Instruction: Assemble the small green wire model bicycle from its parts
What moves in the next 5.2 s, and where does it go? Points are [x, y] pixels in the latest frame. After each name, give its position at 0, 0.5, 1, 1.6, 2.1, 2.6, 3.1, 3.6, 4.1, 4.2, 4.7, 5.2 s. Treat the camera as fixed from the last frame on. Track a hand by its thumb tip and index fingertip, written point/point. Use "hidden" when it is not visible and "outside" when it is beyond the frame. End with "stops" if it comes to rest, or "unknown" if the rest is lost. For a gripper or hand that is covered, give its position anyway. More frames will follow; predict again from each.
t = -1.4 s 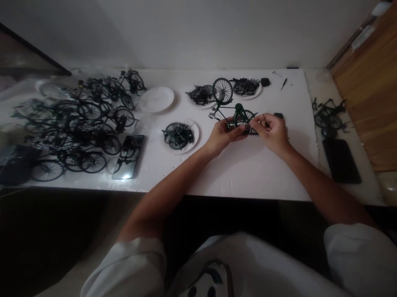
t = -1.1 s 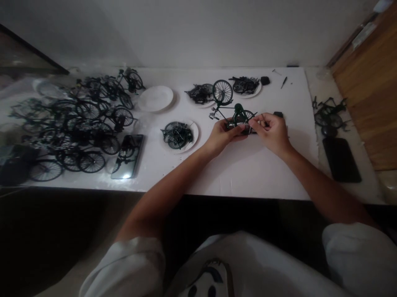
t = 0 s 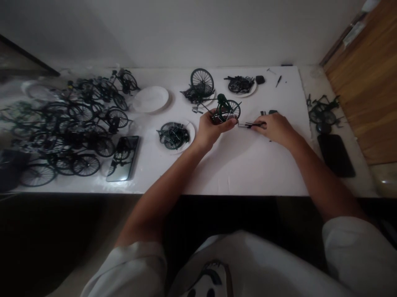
green model bicycle: [214, 101] [214, 100] [194, 86] [145, 74] [179, 80] [204, 95] [226, 109] [224, 108] [227, 106] [226, 105] [223, 101] [202, 86]
small black-handled screwdriver: [254, 125] [258, 125] [258, 125] [258, 125] [261, 125] [262, 123] [254, 126] [255, 125] [255, 123] [257, 121] [263, 116] [260, 119]
left hand: [239, 120]/[230, 115] [238, 120]/[229, 115] [226, 109]/[215, 103] [188, 88]/[178, 85] [215, 103]/[203, 97] [231, 119]/[220, 112] [242, 134]/[235, 124] [242, 133]/[235, 121] [244, 130]/[235, 121] [242, 127]/[232, 116] [228, 126]/[221, 111] [213, 114]/[204, 98]
right hand: [251, 129]/[252, 125] [262, 118]/[266, 119] [260, 124]/[261, 124] [253, 130]/[256, 123] [253, 129]/[255, 127] [254, 125]/[257, 126] [238, 129]/[244, 130] [241, 127]/[244, 128] [242, 125]/[244, 127] [246, 118]/[247, 125] [252, 110]/[253, 120] [250, 116]/[251, 122]

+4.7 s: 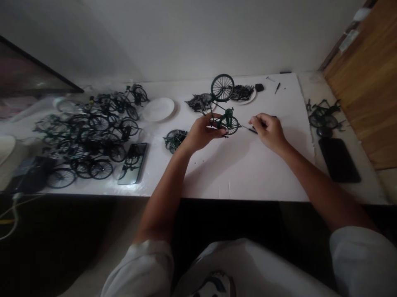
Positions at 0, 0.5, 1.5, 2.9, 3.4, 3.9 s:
green model bicycle: [222, 109] [203, 96] [221, 116] [110, 74] [151, 74] [157, 83]
small black-handled screwdriver: [261, 122] [259, 125] [255, 127] [253, 127] stops
left hand: [227, 132]/[221, 118] [213, 121]/[205, 107] [199, 129]/[201, 119] [119, 82]/[96, 81] [155, 70]/[141, 75] [163, 75]/[145, 80]
right hand: [250, 117]/[252, 126] [248, 123]/[250, 128] [246, 128]/[247, 131] [246, 130]/[248, 134] [246, 132]/[246, 136] [246, 134]/[246, 137]

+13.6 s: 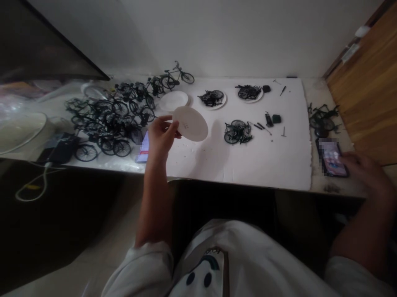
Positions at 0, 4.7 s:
white paper plate: [190, 124] [173, 101]
left hand: [179, 121]/[174, 118] [176, 117]/[169, 111]

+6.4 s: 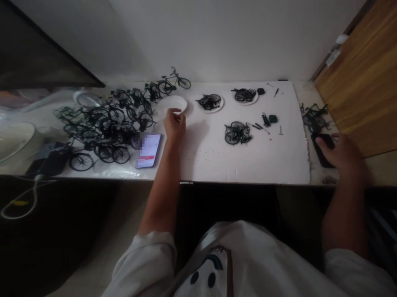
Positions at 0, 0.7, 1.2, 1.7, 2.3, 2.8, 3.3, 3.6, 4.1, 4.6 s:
small black spoked wheel: hidden hidden hidden hidden hidden [238, 127] [237, 124] [231, 118] hidden hidden
left hand: [181, 116]/[181, 112] [229, 115]/[230, 115] [231, 116]/[231, 118] [233, 120]/[234, 121] [235, 125]/[234, 120] [236, 125]/[234, 120] [234, 120]/[233, 117] [225, 113]/[228, 112] [225, 119]/[229, 120] [233, 124]/[236, 124]
right hand: [315, 141]/[330, 136] [241, 122]/[241, 120] [241, 122]/[244, 123] [238, 141]/[239, 123] [240, 137]/[239, 123] [242, 136]/[246, 129] [242, 127]/[249, 129] [244, 124]/[250, 126] [244, 127]/[247, 130] [241, 143]/[240, 125]

